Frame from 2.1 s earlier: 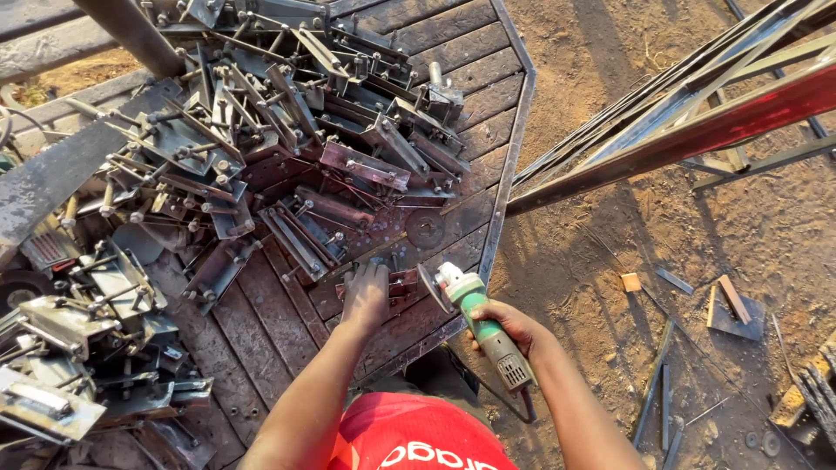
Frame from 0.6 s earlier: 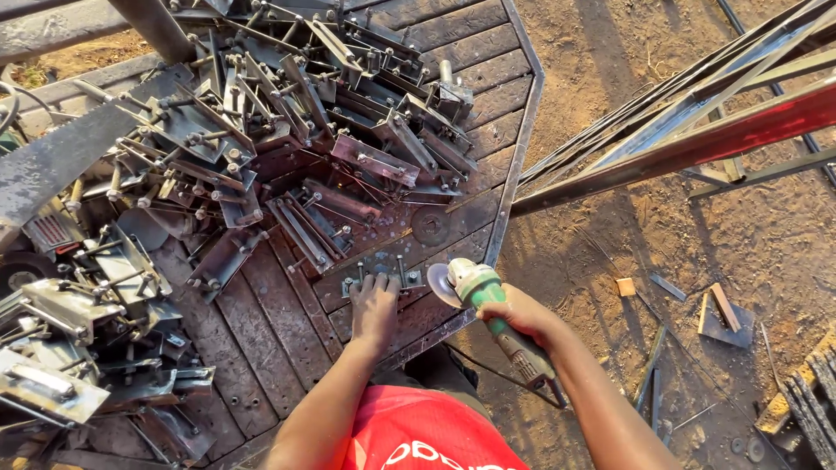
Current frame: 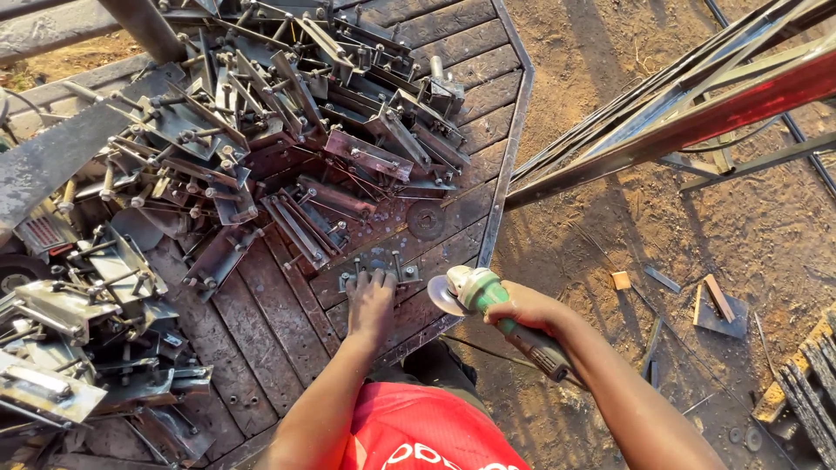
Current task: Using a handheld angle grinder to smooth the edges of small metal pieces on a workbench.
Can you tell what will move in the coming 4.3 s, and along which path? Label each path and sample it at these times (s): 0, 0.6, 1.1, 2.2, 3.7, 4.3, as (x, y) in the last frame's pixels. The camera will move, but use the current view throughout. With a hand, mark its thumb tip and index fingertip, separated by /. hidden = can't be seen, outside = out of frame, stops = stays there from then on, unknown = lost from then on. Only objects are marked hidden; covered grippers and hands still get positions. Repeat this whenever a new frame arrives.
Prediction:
green and grey angle grinder: (495, 305) (483, 319) (507, 334) (510, 344) (495, 293) (497, 283)
steel bracket with bolts: (380, 277) (386, 276) (374, 277) (395, 284) (404, 273) (403, 269)
left hand: (385, 298)/(391, 288) (386, 282)/(388, 274) (365, 318)/(359, 318) (395, 299)/(390, 292) (407, 280)/(404, 273) (406, 281)/(404, 274)
right hand: (484, 316)/(490, 304) (466, 333)/(482, 314) (491, 342)/(503, 330) (492, 350)/(501, 340) (485, 296)/(483, 286) (479, 290)/(482, 277)

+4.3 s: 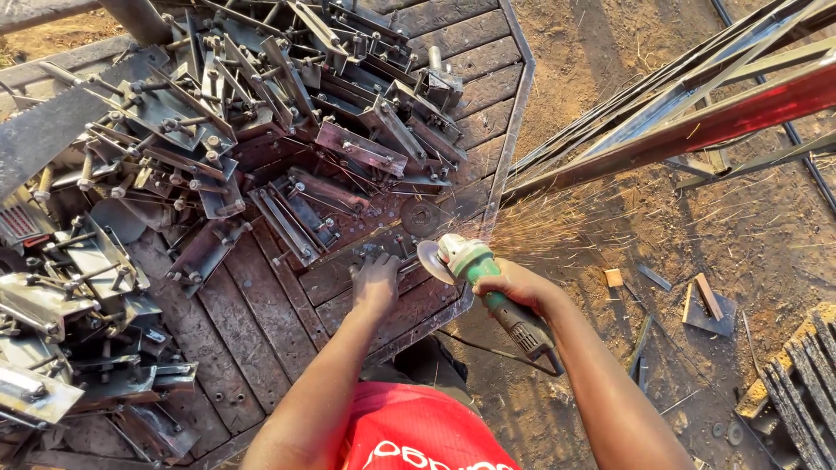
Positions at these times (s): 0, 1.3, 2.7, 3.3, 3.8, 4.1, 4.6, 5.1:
green and grey angle grinder: (490, 285) (511, 298) (490, 310) (505, 319) (503, 330) (508, 335) (516, 323) (508, 322)
steel bracket with bolts: (395, 266) (396, 273) (399, 270) (397, 292) (401, 295) (408, 288) (407, 295) (407, 301)
left hand: (398, 279)/(395, 271) (402, 288)/(403, 288) (398, 285)/(397, 280) (412, 332)/(412, 330) (385, 306)/(380, 285) (400, 309)/(392, 291) (412, 304)/(404, 308) (415, 297)/(404, 298)
right hand: (471, 292)/(475, 278) (493, 304)/(499, 295) (475, 316)/(484, 300) (491, 323)/(499, 310) (490, 337)/(499, 324) (494, 341)/(502, 327) (498, 333)/(509, 316) (491, 331)/(504, 313)

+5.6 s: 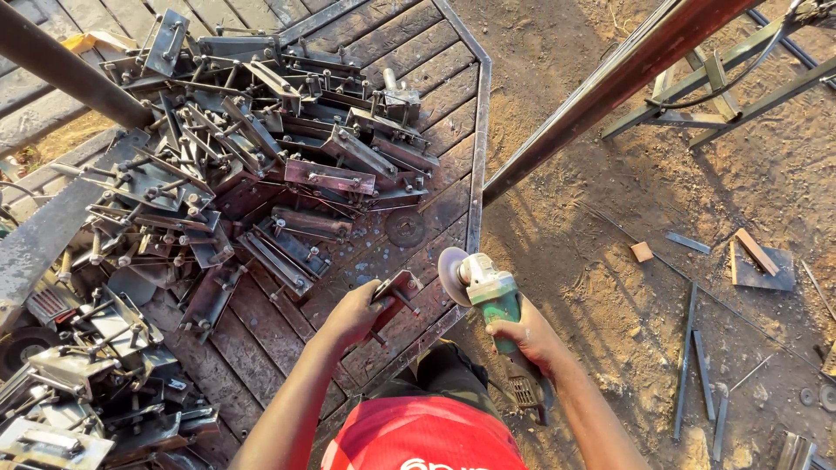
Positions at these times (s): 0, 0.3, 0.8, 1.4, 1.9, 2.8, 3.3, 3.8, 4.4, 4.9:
green and grey angle grinder: (499, 313) (504, 322) (512, 324) (496, 324) (484, 318) (457, 287) (452, 277) (451, 271) (459, 278) (471, 277)
steel bracket with bolts: (389, 299) (399, 296) (392, 284) (374, 289) (386, 286) (379, 282) (379, 283) (381, 282) (389, 290) (393, 285)
left hand: (390, 302)/(386, 303) (393, 303)/(396, 294) (390, 304)/(386, 287) (375, 317)/(370, 297) (374, 293)/(373, 287) (376, 287)/(376, 270) (373, 289)/(375, 269) (376, 289)/(375, 273) (378, 296)/(379, 276) (377, 300)/(381, 284)
right hand: (481, 329)/(495, 306) (484, 337)/(494, 312) (495, 338)/(505, 317) (483, 328)/(485, 318) (467, 325)/(478, 306) (447, 297)/(451, 283) (442, 287)/(448, 270) (439, 288)/(454, 266) (448, 289)/(450, 273) (458, 286)/(465, 275)

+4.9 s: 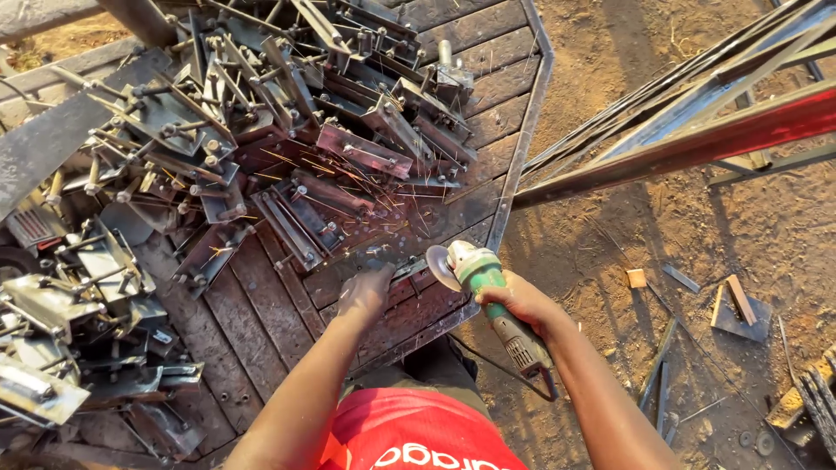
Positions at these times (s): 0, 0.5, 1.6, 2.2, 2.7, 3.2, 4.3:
green and grey angle grinder: (490, 294) (496, 302) (471, 293) (497, 309) (513, 328) (506, 347) (486, 338)
steel bracket with bolts: (398, 275) (399, 277) (388, 275) (389, 278) (197, 349) (215, 353) (215, 353)
steel bracket with bolts: (287, 230) (287, 230) (287, 230) (287, 230) (287, 230) (282, 229) (393, 319)
left hand: (383, 292)/(390, 275) (384, 289)/(389, 286) (383, 282)/(384, 268) (382, 290)/(381, 272) (195, 364)/(170, 346) (290, 219)/(281, 226) (384, 289)/(388, 308)
right hand: (475, 301)/(482, 289) (477, 314)/(491, 301) (453, 306)/(469, 287) (475, 320)/(492, 307) (497, 334)/(497, 335) (488, 357)/(503, 334) (460, 360)/(494, 330)

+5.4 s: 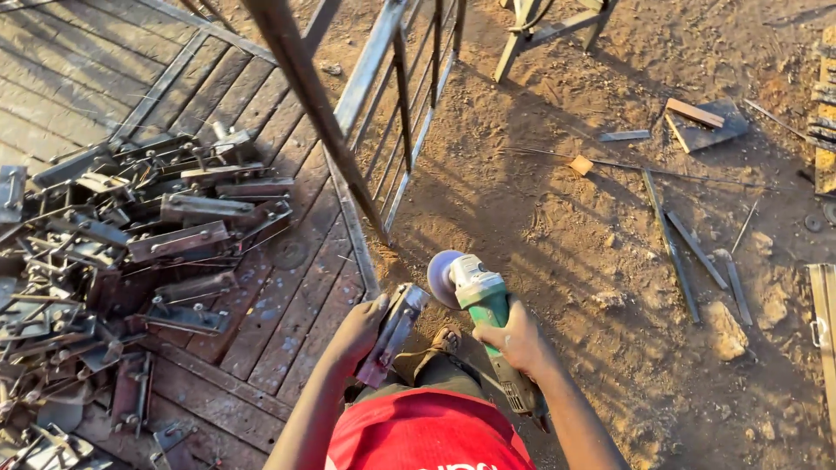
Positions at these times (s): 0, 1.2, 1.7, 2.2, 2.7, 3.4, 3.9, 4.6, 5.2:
green and grey angle grinder: (489, 315) (554, 323) (517, 336) (465, 344) (441, 347) (440, 351) (443, 339) (437, 336) (432, 331)
steel bracket with bolts: (392, 336) (456, 325) (411, 315) (388, 279) (370, 268) (377, 280) (377, 277) (379, 283) (375, 278)
left hand: (385, 299)/(395, 319) (445, 288)/(450, 317) (397, 287)/(407, 301) (376, 249)/(388, 262) (357, 240)/(366, 267) (370, 257)/(383, 262) (368, 244)/(381, 256) (361, 254)/(378, 263) (362, 250)/(379, 260)
right hand: (470, 331)/(495, 312) (535, 335)/(554, 317) (494, 345)/(510, 323) (434, 355)/(462, 325) (410, 358)/(443, 320) (421, 366)/(436, 323) (410, 341)/(442, 312) (413, 343)/(441, 322) (402, 340)/(435, 309)

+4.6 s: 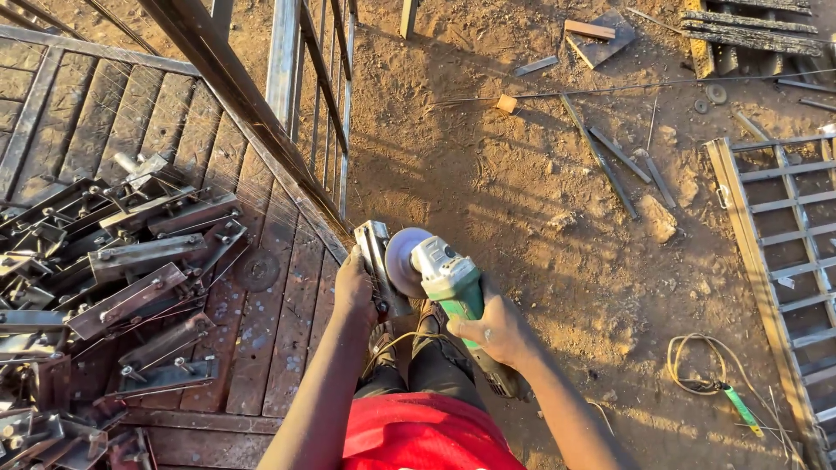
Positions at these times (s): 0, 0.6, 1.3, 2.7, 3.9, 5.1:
steel bracket with bolts: (380, 270) (377, 266) (353, 252) (350, 239) (381, 267) (380, 283)
left hand: (353, 246)/(371, 250) (354, 242)/(375, 247) (319, 220)/(351, 226) (311, 219)/(335, 219) (369, 247)/(386, 288) (364, 256)/(380, 295)
right hand: (445, 317)/(460, 288) (435, 317)/(451, 278) (452, 318)/(462, 285) (447, 336)/(452, 302) (447, 317)/(475, 286) (453, 318)/(486, 290)

